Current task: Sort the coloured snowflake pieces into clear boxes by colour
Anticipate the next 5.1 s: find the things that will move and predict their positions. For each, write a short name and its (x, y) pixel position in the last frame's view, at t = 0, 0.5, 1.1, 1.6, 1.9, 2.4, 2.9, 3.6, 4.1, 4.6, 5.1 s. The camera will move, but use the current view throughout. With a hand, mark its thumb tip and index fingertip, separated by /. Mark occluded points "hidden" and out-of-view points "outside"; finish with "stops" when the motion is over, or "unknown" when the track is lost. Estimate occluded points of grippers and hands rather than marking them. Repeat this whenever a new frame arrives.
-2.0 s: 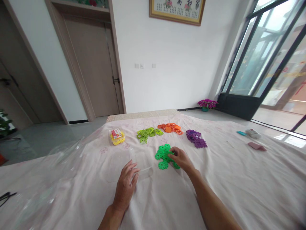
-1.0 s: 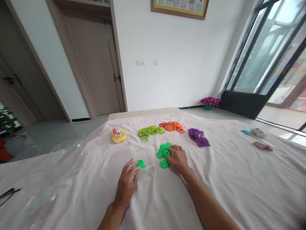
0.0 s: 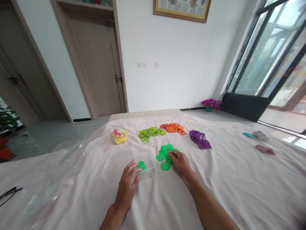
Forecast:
bunch of green snowflake pieces: (170, 155) (165, 150) (147, 166) hidden hidden hidden hidden hidden hidden hidden hidden
bunch of green snowflake pieces: hidden hidden (163, 155) (162, 156) (162, 153) (145, 160) (145, 160) (145, 160) hidden hidden hidden
bunch of green snowflake pieces: hidden hidden hidden hidden hidden hidden (163, 151) (163, 152) (146, 165) hidden hidden
bunch of green snowflake pieces: (165, 166) (165, 166) (165, 166) (165, 166) (165, 166) (165, 166) (165, 166) (165, 166) (165, 166) (165, 166) (163, 159)
right hand: (170, 154)/(168, 155) (166, 153)/(165, 151) (162, 156)/(161, 152) (162, 159)/(162, 155) (162, 156)/(163, 156) (162, 156)/(156, 151) (164, 154)/(164, 151) (164, 154)/(163, 153) (160, 155)/(153, 152) (167, 166)/(166, 161) (164, 161)/(166, 159)

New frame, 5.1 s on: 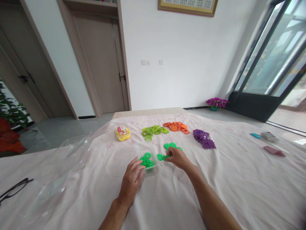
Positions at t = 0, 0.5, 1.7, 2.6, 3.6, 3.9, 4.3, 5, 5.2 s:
bunch of green snowflake pieces: (165, 157) (149, 161) hidden hidden hidden hidden hidden hidden hidden
bunch of green snowflake pieces: hidden hidden (177, 153) (149, 161) hidden hidden hidden hidden hidden
bunch of green snowflake pieces: hidden hidden hidden (174, 151) (160, 149) (149, 162) hidden hidden hidden
right hand: (167, 159)/(169, 157) (161, 154)/(157, 152) (177, 153)/(178, 153) (172, 151)/(175, 148) (163, 152)/(162, 151) (165, 153)/(160, 150) (170, 158)/(169, 155) (162, 159)/(160, 154) (162, 160)/(161, 156)

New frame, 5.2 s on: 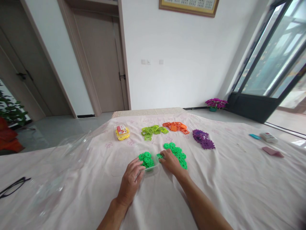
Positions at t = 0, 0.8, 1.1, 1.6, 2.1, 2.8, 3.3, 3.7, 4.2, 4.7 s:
bunch of green snowflake pieces: hidden hidden (173, 149) (170, 149) (166, 146) (154, 165) hidden hidden hidden hidden
bunch of green snowflake pieces: hidden hidden hidden hidden hidden hidden (179, 156) (179, 156) (166, 149) hidden
left hand: (142, 171)/(145, 169) (142, 171)/(146, 169) (142, 171)/(145, 169) (142, 171)/(145, 169) (143, 172)/(146, 169) (138, 168)/(140, 159) (143, 171)/(144, 165) (140, 169)/(143, 166) (140, 169)/(142, 162) (140, 169)/(142, 164)
right hand: (161, 160)/(161, 156) (170, 151)/(164, 147) (173, 152)/(174, 146) (170, 152)/(169, 152) (168, 147)/(165, 146) (160, 159)/(155, 158) (179, 155)/(181, 152) (180, 159)/(181, 154) (166, 151)/(167, 151) (178, 148)/(176, 146)

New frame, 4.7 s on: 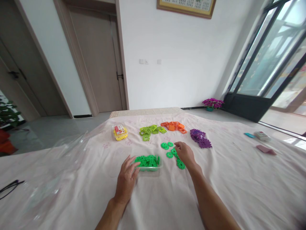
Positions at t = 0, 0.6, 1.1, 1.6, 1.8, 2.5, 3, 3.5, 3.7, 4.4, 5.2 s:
bunch of green snowflake pieces: (175, 151) (176, 150) (176, 149) (166, 147) (154, 159) hidden hidden hidden hidden hidden hidden
bunch of green snowflake pieces: hidden hidden hidden hidden hidden (178, 156) (179, 153) (159, 149) (152, 160) hidden hidden
bunch of green snowflake pieces: (181, 164) (181, 164) (181, 164) (181, 164) (181, 164) (181, 164) (181, 164) (180, 165) (180, 165) (180, 165) (164, 149)
right hand: (176, 148)/(174, 146) (174, 151)/(178, 149) (176, 151)/(178, 148) (166, 148)/(167, 147) (159, 152)/(159, 150) (179, 158)/(179, 154) (179, 153)/(179, 151) (162, 150)/(160, 148) (162, 151)/(159, 146) (183, 168)/(180, 159) (166, 151)/(166, 151)

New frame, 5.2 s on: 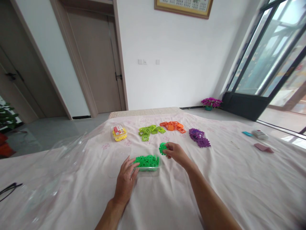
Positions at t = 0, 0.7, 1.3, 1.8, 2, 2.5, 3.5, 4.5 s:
green snowflake piece: (169, 153) (169, 152) (172, 151) (172, 148) (172, 148) (170, 146) hidden hidden
right hand: (165, 151)/(165, 151) (168, 154)/(166, 149) (170, 152)/(171, 149) (171, 150)/(172, 144) (170, 151)/(170, 140) (169, 148)/(170, 144) (163, 148)/(156, 142) (162, 150)/(160, 145)

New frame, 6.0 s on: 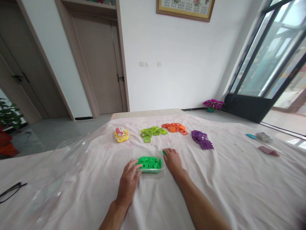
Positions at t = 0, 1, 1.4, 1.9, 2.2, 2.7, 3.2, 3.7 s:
clear plastic lid: (121, 168) (121, 168) (119, 169) (118, 170) (121, 165) (140, 162) (150, 162) (150, 162)
left hand: (140, 170)/(142, 166) (140, 170)/(142, 166) (127, 166)/(127, 157) (127, 171)/(120, 162) (123, 166)/(115, 157) (133, 169)/(139, 162) (137, 172)/(143, 166) (134, 167)/(134, 156)
right hand: (164, 155)/(163, 151) (167, 147)/(164, 144) (167, 152)/(164, 150) (165, 154)/(161, 153) (165, 155)/(161, 154) (164, 153)/(161, 151) (160, 155)/(157, 147) (161, 153)/(160, 145)

